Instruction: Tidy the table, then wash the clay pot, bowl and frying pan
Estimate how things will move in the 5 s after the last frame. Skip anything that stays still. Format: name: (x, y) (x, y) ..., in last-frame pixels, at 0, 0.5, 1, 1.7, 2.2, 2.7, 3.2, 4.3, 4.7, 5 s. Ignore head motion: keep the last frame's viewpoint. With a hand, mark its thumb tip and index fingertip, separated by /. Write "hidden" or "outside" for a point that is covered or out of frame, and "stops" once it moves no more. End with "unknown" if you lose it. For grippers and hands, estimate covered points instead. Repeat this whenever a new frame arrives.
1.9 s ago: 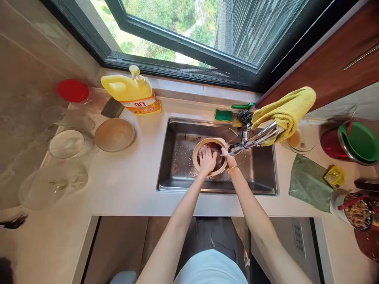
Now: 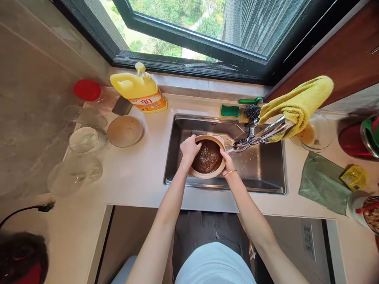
beige clay pot with brown interior: (207, 156) (201, 150) (197, 150) (201, 149) (198, 158) (204, 164) (222, 170) (212, 158) (204, 157) (204, 153)
green and yellow sponge: (230, 111) (230, 111) (230, 111) (230, 111) (230, 111) (230, 111) (230, 111) (230, 111) (225, 112) (219, 130)
left hand: (202, 142)/(196, 140) (193, 132)/(188, 128) (186, 128)/(183, 122) (186, 119)/(184, 111) (203, 132)/(193, 132) (210, 141)/(203, 144) (229, 155)/(224, 152) (200, 164)/(197, 150) (195, 164)/(191, 148) (198, 161)/(193, 145)
right hand: (220, 150)/(218, 147) (219, 144)/(214, 141) (220, 144)/(214, 140) (233, 142)/(224, 135) (221, 149)/(213, 146) (222, 157)/(217, 155) (235, 166)/(235, 161) (229, 133)/(230, 126) (226, 118)/(227, 111) (216, 134)/(216, 126)

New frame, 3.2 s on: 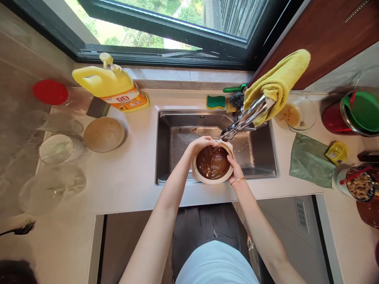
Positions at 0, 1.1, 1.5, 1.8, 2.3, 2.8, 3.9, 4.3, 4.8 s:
beige clay pot with brown interior: (213, 162) (202, 151) (194, 151) (193, 147) (197, 148) (194, 148) (191, 154) stops
green and yellow sponge: (216, 102) (216, 102) (211, 103) (206, 122) (202, 134) (212, 139) (216, 137) (213, 137) (213, 134)
left hand: (218, 146)/(214, 144) (191, 159)/(187, 145) (185, 160)/(180, 143) (189, 156)/(181, 140) (194, 156)/(190, 141) (186, 157)/(177, 144) (179, 162)/(172, 151) (179, 164)/(171, 150) (178, 159)/(171, 150)
right hand: (226, 156)/(225, 151) (218, 124)/(217, 117) (213, 109)/(214, 102) (204, 126)/(203, 118) (203, 131)/(202, 133) (213, 135)/(212, 133) (214, 141)/(215, 135) (213, 140)/(213, 134) (211, 139)/(212, 133)

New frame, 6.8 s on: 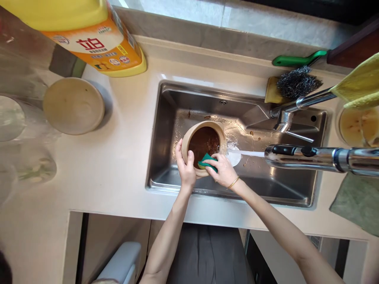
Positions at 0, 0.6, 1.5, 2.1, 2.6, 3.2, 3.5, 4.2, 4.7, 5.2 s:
beige clay pot with brown interior: (204, 147) (199, 153) (213, 165) (208, 165) (220, 163) (266, 176) (255, 178) (189, 154) (180, 156) (190, 156)
green and yellow sponge: (207, 163) (227, 152) hidden hidden hidden (208, 148) (208, 148) (214, 147) (210, 147) (201, 147)
left hand: (192, 151)/(183, 140) (179, 154)/(176, 147) (195, 160)/(192, 150) (192, 163)/(187, 148) (195, 145)/(204, 145) (243, 147)/(247, 147) (229, 151)/(235, 155) (180, 172)/(170, 147) (171, 175)/(159, 152) (188, 166)/(186, 143)
right hand: (207, 165)/(203, 161) (226, 147)/(224, 144) (225, 147)/(224, 143) (220, 148)/(223, 145) (243, 152)/(237, 141) (305, 188)/(304, 168) (296, 186)/(290, 167) (215, 154)/(214, 146) (207, 151)/(204, 149) (208, 162)/(212, 152)

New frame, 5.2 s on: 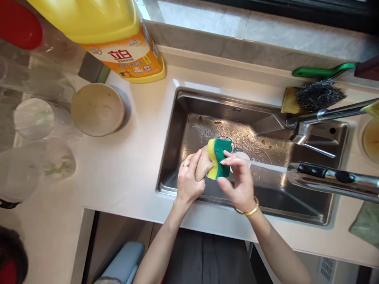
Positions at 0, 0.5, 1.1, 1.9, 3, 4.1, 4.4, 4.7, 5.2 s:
beige clay pot with brown interior: (203, 163) (208, 168) (202, 176) (210, 174) (229, 164) (237, 158) (239, 159) (235, 161) (229, 169)
green and yellow sponge: (219, 159) (233, 158) (216, 164) (215, 155) (256, 182) (264, 181) (267, 183) (266, 177) (260, 180)
left hand: (200, 174)/(200, 151) (196, 182)/(201, 158) (194, 187)/(203, 165) (201, 182)/(211, 164) (246, 161)/(237, 146) (250, 184)/(256, 173) (227, 183)/(224, 178) (230, 189)/(224, 181) (237, 145)/(238, 142)
right hand: (224, 173)/(228, 162) (238, 157)/(237, 151) (210, 167)/(208, 155) (216, 155)/(212, 145) (246, 176)/(254, 162) (256, 173)/(263, 157) (259, 173)/(262, 160) (257, 170)/(256, 157) (249, 178)/(255, 159)

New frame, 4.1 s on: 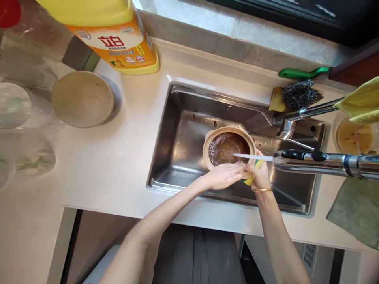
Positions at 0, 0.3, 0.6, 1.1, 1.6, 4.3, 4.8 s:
beige clay pot with brown interior: (229, 152) (231, 153) (227, 155) (222, 163) (221, 170) (210, 170) (214, 163)
green and yellow sponge: (253, 172) (256, 174) (255, 168) (249, 172) (248, 178) (230, 186) (237, 179)
left hand: (241, 176)/(247, 166) (220, 176)/(217, 172) (222, 182)/(216, 175) (230, 139)/(230, 137) (234, 144)/(232, 146) (251, 172)/(255, 162) (231, 195)/(224, 182)
right hand: (247, 165)/(253, 151) (250, 166)/(252, 154) (248, 163)/(247, 152) (240, 171)/(246, 153) (239, 179)/(246, 161) (231, 180)/(238, 169) (233, 176)/(242, 162)

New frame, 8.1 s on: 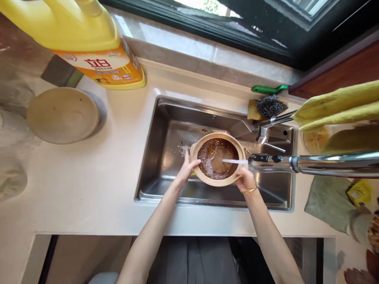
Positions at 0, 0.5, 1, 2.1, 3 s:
beige clay pot with brown interior: (218, 159) (193, 160) (186, 190) (180, 196) hidden
left hand: (201, 162)/(200, 153) (181, 171)/(176, 153) (158, 192)/(170, 185) (151, 211)/(142, 191) unknown
right hand: (235, 170)/(236, 171) (278, 137)/(268, 136) (220, 168)/(204, 178) (228, 175)/(211, 183) outside/(198, 274)

